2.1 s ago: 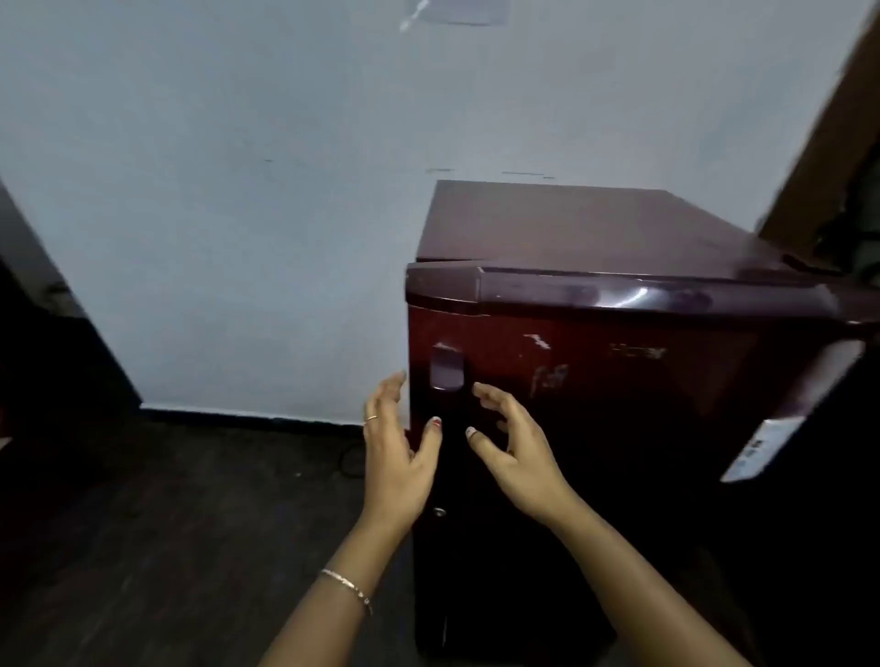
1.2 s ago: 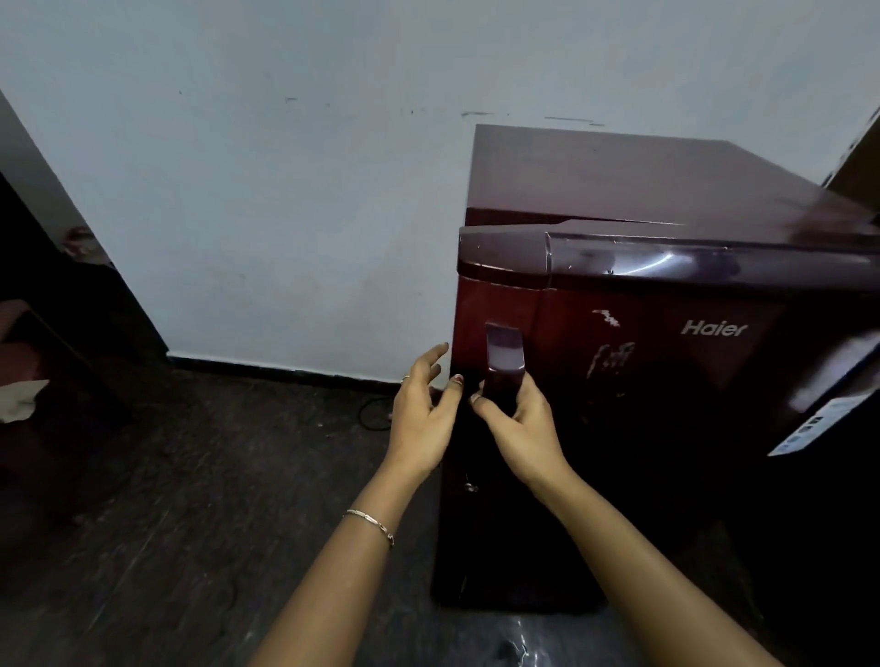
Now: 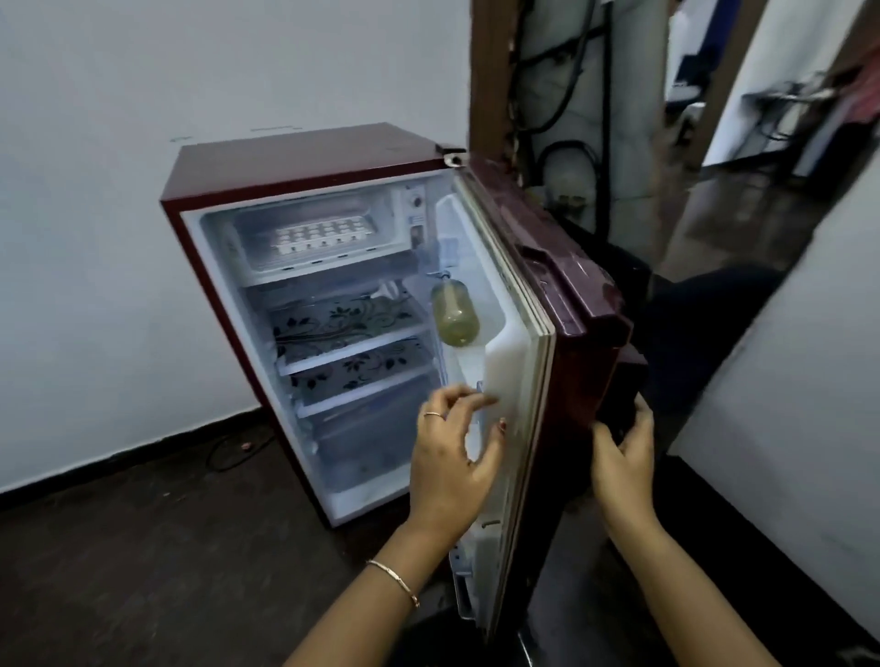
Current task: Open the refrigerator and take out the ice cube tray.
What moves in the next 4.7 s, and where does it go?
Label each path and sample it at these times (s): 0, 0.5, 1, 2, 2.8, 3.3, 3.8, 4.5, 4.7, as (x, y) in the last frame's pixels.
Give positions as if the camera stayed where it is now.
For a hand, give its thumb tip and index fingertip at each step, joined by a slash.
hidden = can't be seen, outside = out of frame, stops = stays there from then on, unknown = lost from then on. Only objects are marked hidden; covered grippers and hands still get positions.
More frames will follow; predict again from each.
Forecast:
maroon refrigerator door: (520, 364) (550, 366) (547, 351) stops
white ice cube tray: (323, 234) (323, 234) (323, 234) (323, 234) (327, 236) (345, 259) (404, 369) (624, 526) (722, 642)
left hand: (502, 422)/(497, 399) (569, 442)/(575, 373) (527, 415)/(520, 351) (299, 249)/(271, 235) (297, 237)/(272, 244) (293, 275)/(296, 266) (322, 386)/(331, 370) (532, 466)/(550, 463) (619, 528)/(642, 532)
right hand: (595, 414)/(630, 384) (658, 436)/(704, 402) (537, 410)/(574, 355) (351, 245)/(364, 227) (375, 230)/(372, 234) (411, 257)/(411, 250) (491, 361)/(481, 357) (759, 624)/(742, 602) outside

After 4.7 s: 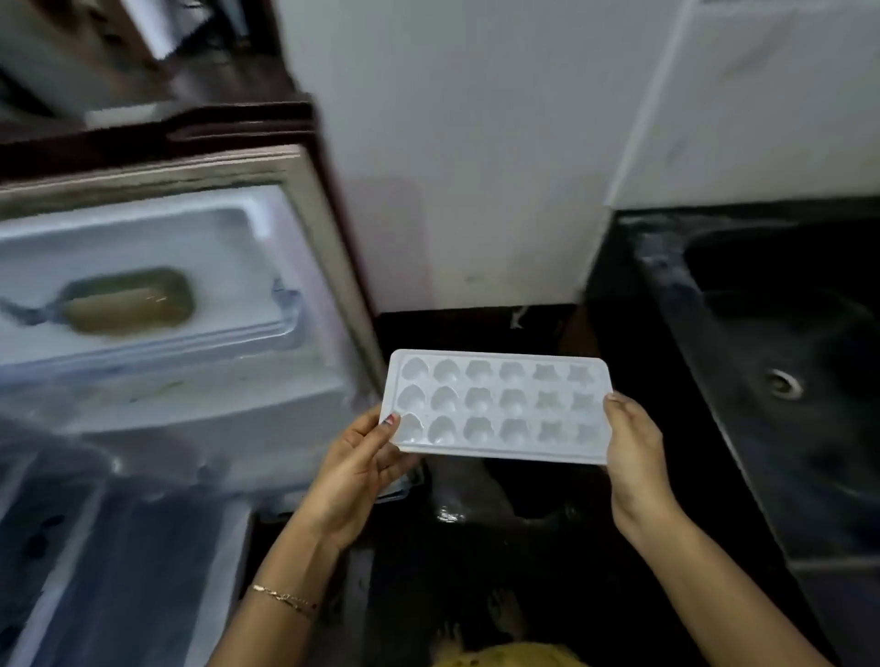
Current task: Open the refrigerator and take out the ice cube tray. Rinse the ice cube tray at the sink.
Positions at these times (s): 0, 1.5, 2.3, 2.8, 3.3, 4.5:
white ice cube tray: (496, 406) outside outside outside outside outside
left hand: (399, 421)/(411, 404) outside outside outside outside outside
right hand: (609, 396)/(593, 388) outside outside outside outside outside

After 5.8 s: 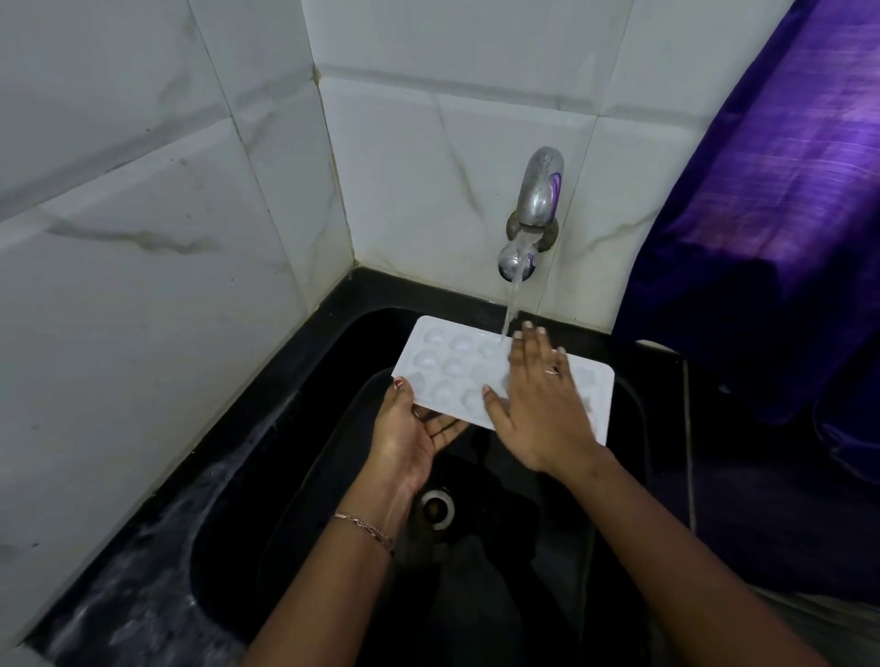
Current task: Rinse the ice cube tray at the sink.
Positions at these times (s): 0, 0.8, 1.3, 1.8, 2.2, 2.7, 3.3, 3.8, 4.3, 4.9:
white ice cube tray: (498, 381) (491, 402) (505, 410) (513, 389) (519, 385) (497, 385) (458, 397) (469, 416) (436, 414) (436, 405)
left hand: (405, 377)/(430, 372) (392, 373)/(418, 389) (410, 366)/(444, 379) (426, 358)/(453, 366) (422, 365)/(451, 365) (403, 362)/(434, 366) (375, 396)/(400, 389) (362, 372)/(406, 391) (337, 382)/(371, 393) (336, 372)/(367, 383)
right hand: (488, 383)/(522, 330) (543, 460)/(522, 412) (576, 369)/(567, 380) (481, 365)/(521, 326) (432, 378)/(447, 329) (434, 377)/(461, 321) (536, 411)/(539, 362) (546, 377)/(552, 397) (524, 371)/(503, 392) (524, 363)/(502, 386)

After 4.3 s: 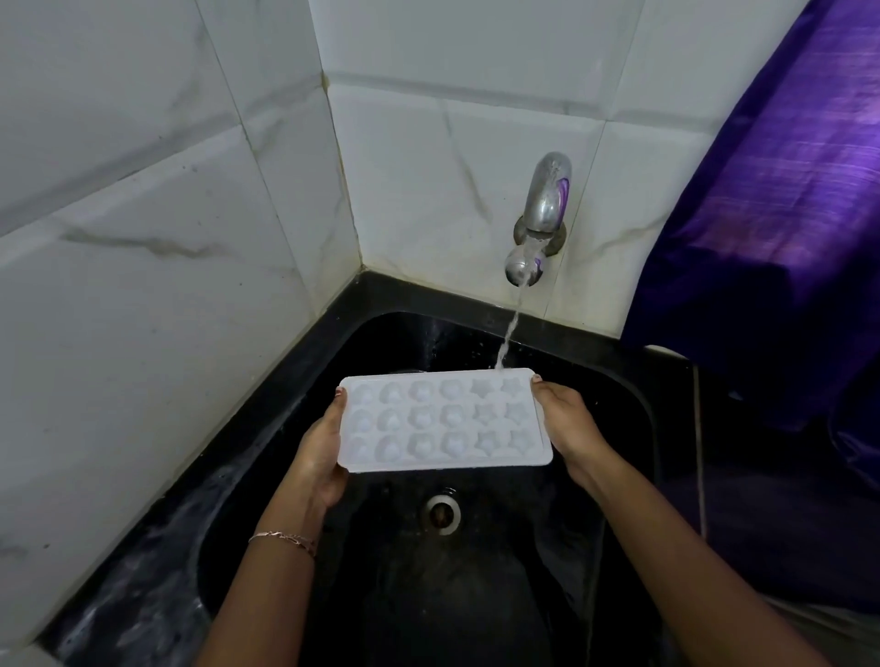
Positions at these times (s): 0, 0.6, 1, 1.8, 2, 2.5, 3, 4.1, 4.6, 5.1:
white ice cube tray: (443, 419) (442, 410) (460, 409) (495, 414) (501, 416) (518, 416) (558, 426) (473, 431) (418, 402) (435, 397)
left hand: (343, 387)/(377, 397) (343, 376)/(373, 388) (360, 372)/(390, 382) (398, 372)/(425, 382) (402, 374)/(430, 385) (420, 371)/(446, 385) (459, 371)/(485, 391) (373, 397)/(404, 409) (318, 386)/(350, 392) (331, 375)/(364, 383)
right hand: (531, 376)/(510, 398) (531, 368)/(509, 391) (551, 370)/(527, 391) (592, 381)/(567, 394) (598, 384)/(573, 398) (617, 388)/(592, 401) (652, 394)/(631, 410) (586, 354)/(570, 363) (514, 268)/(506, 283) (517, 249)/(504, 274)

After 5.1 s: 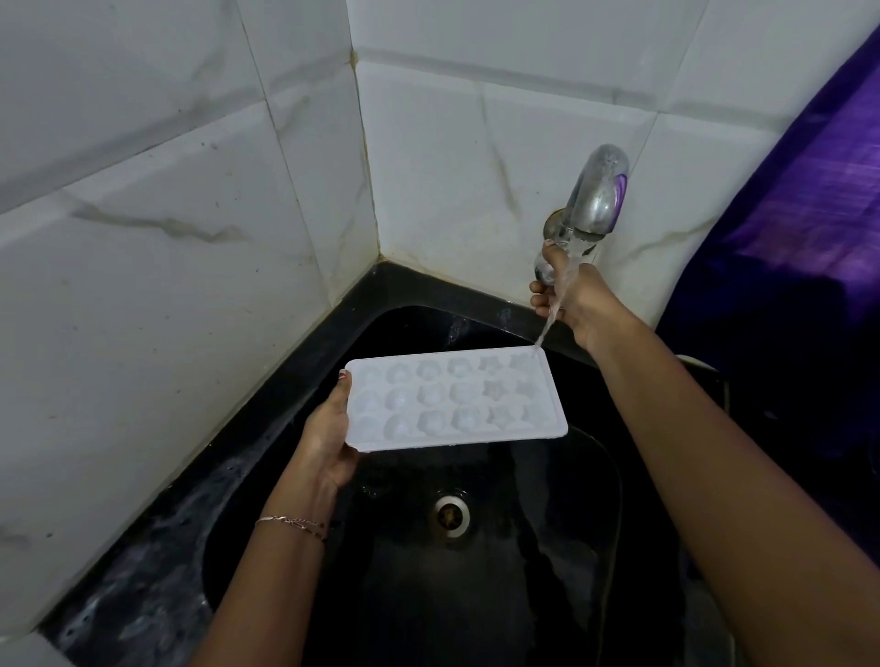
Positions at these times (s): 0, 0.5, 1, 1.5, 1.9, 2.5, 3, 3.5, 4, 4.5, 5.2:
white ice cube tray: (452, 399) (457, 398) (464, 396) (488, 384) (493, 384) (518, 381) (540, 386) (558, 387) (578, 387) (592, 389) (617, 393)
left hand: (347, 371)/(379, 379) (352, 372)/(386, 378) (358, 367)/(392, 375) (383, 352)/(414, 362) (389, 350)/(422, 359) (417, 341)/(445, 353) (439, 338)/(465, 353) (456, 337)/(484, 351) (476, 344)/(504, 354) (489, 344)/(518, 355) (511, 345)/(540, 356)
right hand: (547, 247)/(531, 273) (549, 242)/(533, 271) (576, 263)/(542, 297) (599, 347)/(551, 360) (600, 352)/(559, 360) (617, 364)/(592, 365) (642, 374)/(617, 374) (663, 377)/(637, 375) (690, 384)/(660, 382) (703, 387)/(669, 385) (731, 391)/(697, 383)

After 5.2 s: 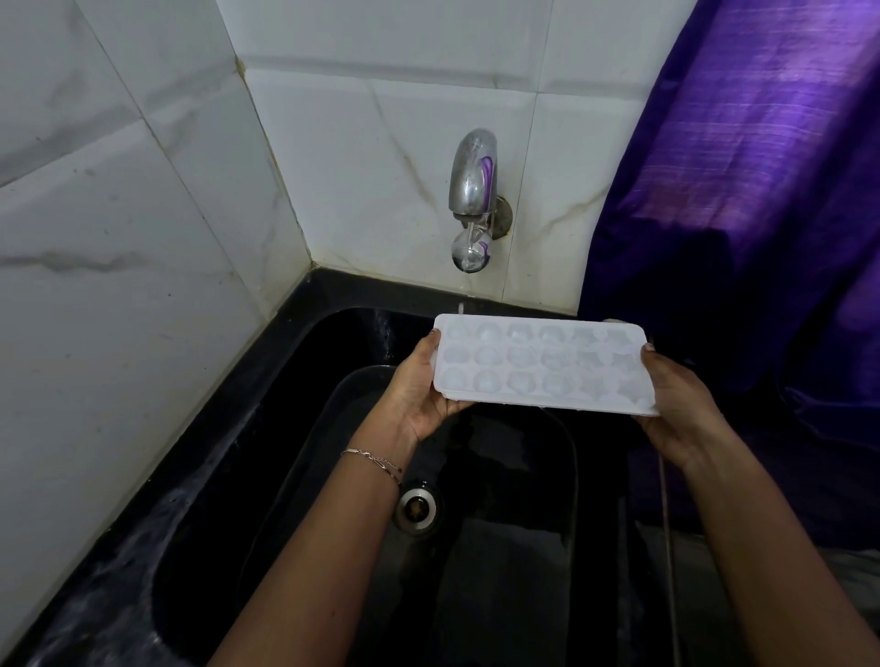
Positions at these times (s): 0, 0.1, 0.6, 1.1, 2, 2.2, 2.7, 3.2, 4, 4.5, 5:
white ice cube tray: (543, 363) (539, 362) (419, 368) (372, 361) (401, 354) (414, 352) (416, 343) (443, 343) (482, 341) (490, 338) (515, 338)
left hand: (439, 333)/(470, 339) (435, 333)/(466, 340) (316, 358)/(352, 357) (269, 363)/(303, 358) (299, 354)/(332, 349) (309, 350)/(342, 345) (315, 337)/(349, 336) (345, 331)/(378, 332) (384, 320)/(415, 326) (394, 314)/(425, 319) (417, 311)/(447, 318)
right hand: (642, 346)/(613, 342) (637, 345)/(611, 345) (508, 334)/(481, 341) (452, 318)/(434, 327) (482, 315)/(461, 324) (491, 315)/(471, 323) (494, 313)/(475, 319) (520, 317)/(502, 322) (566, 320)/(545, 325) (578, 319)/(556, 322) (607, 325)/(585, 326)

